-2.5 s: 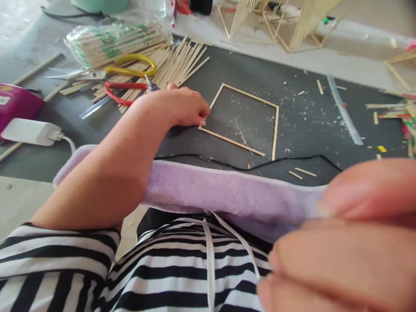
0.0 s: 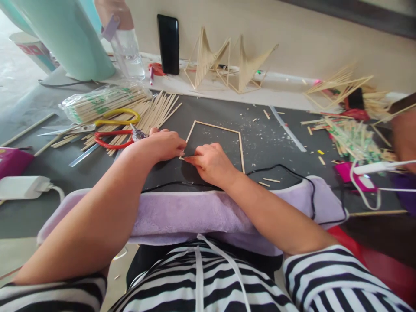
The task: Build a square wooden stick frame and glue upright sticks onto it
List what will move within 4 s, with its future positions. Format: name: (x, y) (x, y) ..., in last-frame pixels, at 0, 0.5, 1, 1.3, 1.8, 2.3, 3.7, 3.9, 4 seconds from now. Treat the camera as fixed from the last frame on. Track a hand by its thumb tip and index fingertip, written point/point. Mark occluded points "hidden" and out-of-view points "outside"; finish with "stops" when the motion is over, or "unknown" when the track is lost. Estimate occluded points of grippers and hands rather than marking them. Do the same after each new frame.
right hand: (192, 162)/(184, 162) (192, 161)/(182, 161) (192, 161)/(184, 160) (192, 161)/(187, 162) (192, 162)/(183, 163) (193, 163)/(183, 164) (315, 245)/(303, 251) (215, 170)/(215, 174) (215, 170)/(215, 174)

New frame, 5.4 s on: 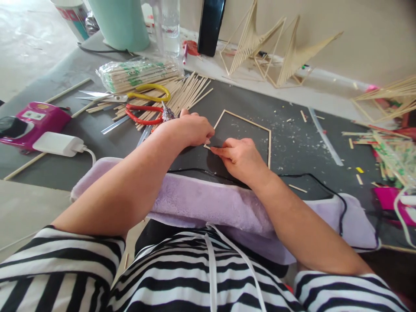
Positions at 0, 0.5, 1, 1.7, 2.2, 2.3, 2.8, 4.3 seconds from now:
right hand: (220, 153)/(209, 151) (221, 151)/(207, 149) (289, 114)/(281, 113) (249, 135)/(247, 136) (217, 152)/(207, 150) (217, 152)/(207, 150) (219, 152)/(211, 150) (283, 135)/(276, 134)

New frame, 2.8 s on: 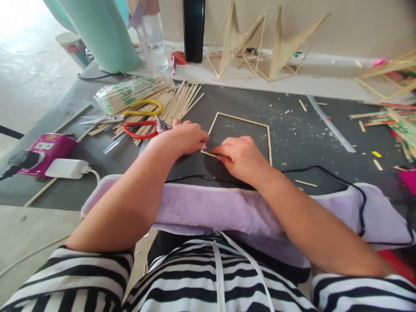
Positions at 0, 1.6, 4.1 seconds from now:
right hand: (218, 156)/(210, 154) (283, 129)/(276, 129) outside

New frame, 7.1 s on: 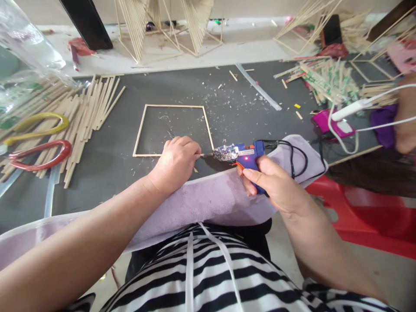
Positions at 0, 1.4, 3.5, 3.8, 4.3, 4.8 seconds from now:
blue hot glue gun with foil-wrapped nozzle: (245, 158) (247, 156) hidden (262, 126) stops

